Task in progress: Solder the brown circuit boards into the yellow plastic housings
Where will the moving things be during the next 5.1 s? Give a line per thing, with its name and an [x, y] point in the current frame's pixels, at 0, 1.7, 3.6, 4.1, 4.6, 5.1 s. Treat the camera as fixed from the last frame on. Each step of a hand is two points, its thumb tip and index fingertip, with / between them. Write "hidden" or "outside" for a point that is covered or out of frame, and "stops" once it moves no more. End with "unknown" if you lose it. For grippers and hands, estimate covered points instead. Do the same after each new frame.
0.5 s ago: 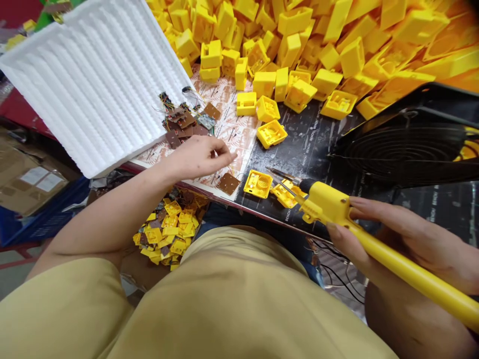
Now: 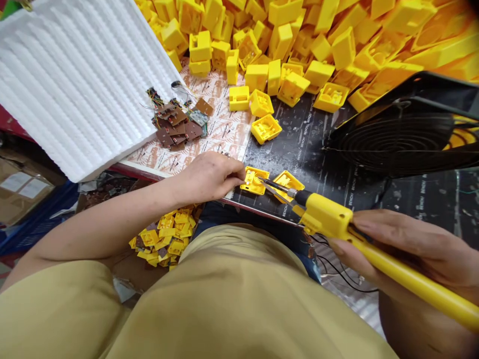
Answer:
yellow soldering gun: [341, 225] [356, 186] [293, 171] [316, 185] [347, 193] [369, 229]
brown circuit board: [203, 108] [203, 108] [272, 189] [264, 175] [246, 183] [233, 188]
left hand: [237, 180]/[240, 183] [239, 171]/[238, 176] [252, 196]/[263, 181] [267, 170]/[269, 172] [249, 180]/[250, 183] [250, 179]/[249, 180]
right hand: [330, 233]/[338, 216] [313, 205]/[319, 185] [261, 199]/[285, 167] [269, 203]/[294, 185] [294, 208]/[304, 197] [355, 243]/[388, 213]

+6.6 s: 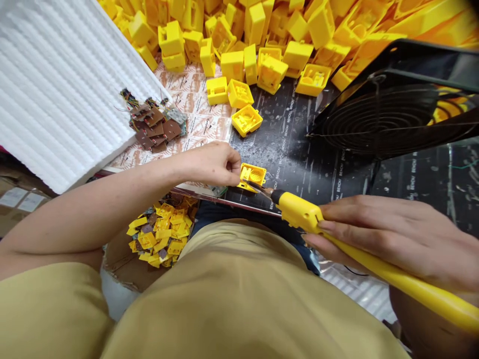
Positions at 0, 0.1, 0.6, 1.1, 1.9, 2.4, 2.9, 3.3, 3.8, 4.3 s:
yellow soldering gun: [314, 221] [335, 223] [338, 214] [339, 212] [341, 209] [330, 163] [319, 115] [280, 104] [287, 170] [280, 158]
yellow plastic housing: [246, 121] [246, 121] [246, 121] [246, 121] [246, 121] [246, 121] [246, 121] [260, 127] [271, 182] [267, 176]
yellow plastic housing: [239, 94] [239, 94] [239, 94] [239, 94] [239, 94] [239, 94] [239, 94] [238, 104] [221, 178] [221, 178]
brown circuit board: [219, 190] [220, 191] [220, 190] [229, 185] [227, 184] [228, 182] hidden hidden hidden hidden
left hand: [231, 181]/[230, 183] [231, 180]/[231, 183] [231, 180]/[231, 183] [236, 169]/[236, 171] [234, 168]/[237, 170] [243, 172]/[246, 162] unknown
right hand: [306, 238]/[319, 239] [313, 250]/[330, 237] [329, 230]/[334, 210] unknown

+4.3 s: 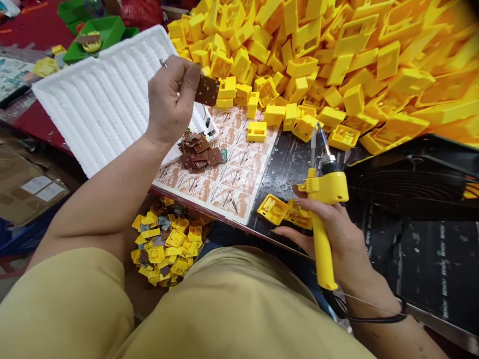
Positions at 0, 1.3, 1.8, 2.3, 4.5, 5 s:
yellow soldering gun: [323, 204] [339, 218] [318, 213] [402, 271] [378, 259] [378, 259]
yellow plastic housing: [272, 209] [272, 209] [272, 209] [282, 213] [277, 211] [275, 210]
brown circuit board: [207, 91] [277, 215] hidden hidden hidden hidden
left hand: [206, 78]/[215, 95] [298, 199]/[291, 199] [260, 201]/[262, 202] [263, 198]/[261, 198] [270, 201]/[260, 202] [262, 204]/[260, 207]
right hand: [279, 225]/[297, 203] [288, 226]/[317, 216] [279, 231]/[286, 215] [400, 270]/[428, 241] [376, 266]/[417, 244] [375, 261]/[386, 245]

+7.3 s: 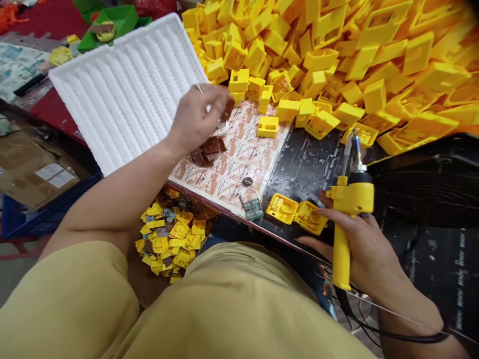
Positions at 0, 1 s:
yellow soldering gun: [347, 209] [409, 221]
right hand: [301, 234]/[312, 213] [335, 230]/[371, 228]

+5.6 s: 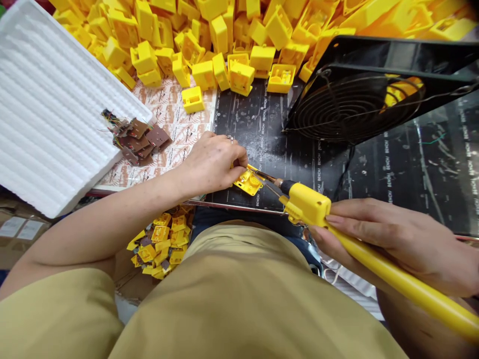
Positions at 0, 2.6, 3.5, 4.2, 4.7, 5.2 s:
yellow soldering gun: [318, 214] [335, 158] [282, 168] [258, 170] [269, 168] [279, 166]
yellow plastic housing: [192, 100] [192, 100] [192, 100] [192, 100] [188, 121] [185, 138]
yellow plastic housing: [204, 75] [232, 161] [244, 182] [244, 182] [244, 182] [254, 180]
yellow plastic housing: [220, 72] [220, 72] [220, 72] [220, 72] [214, 135] [225, 180]
yellow plastic housing: hidden hidden [194, 182] [216, 186] hidden hidden
left hand: [239, 167]/[238, 169] [221, 177]/[233, 160] [201, 190]/[195, 160] [216, 199]/[215, 161] [220, 145]/[216, 112] [186, 152]/[191, 130]
right hand: [314, 225]/[323, 230] [311, 196]/[340, 138] [252, 208]/[261, 174] [235, 203]/[233, 183] unknown

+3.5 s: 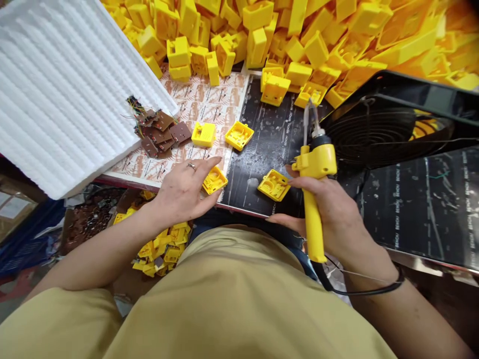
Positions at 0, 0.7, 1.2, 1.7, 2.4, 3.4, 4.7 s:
yellow soldering gun: [313, 179] [289, 178] [298, 178] [307, 177] [300, 163] [319, 158] [334, 163]
yellow plastic housing: [204, 135] [204, 135] [206, 135] [209, 135] [230, 174] [236, 181] [236, 181]
yellow plastic housing: [274, 185] [274, 185] [274, 185] [280, 187] [283, 182] [294, 189] [294, 189]
yellow plastic housing: [239, 136] [239, 136] [243, 137] [255, 184] stops
yellow plastic housing: [215, 181] [240, 188] hidden hidden hidden hidden hidden
brown circuit board: hidden hidden hidden hidden hidden [161, 64] [261, 187]
left hand: [220, 189]/[219, 159] [236, 201]/[245, 163] [244, 147]/[244, 115] [207, 149]/[216, 128] [236, 183]/[227, 156] [146, 36]/[140, 39] [253, 171]/[258, 160]
right hand: [272, 214]/[289, 182] [257, 207]/[262, 188] unknown

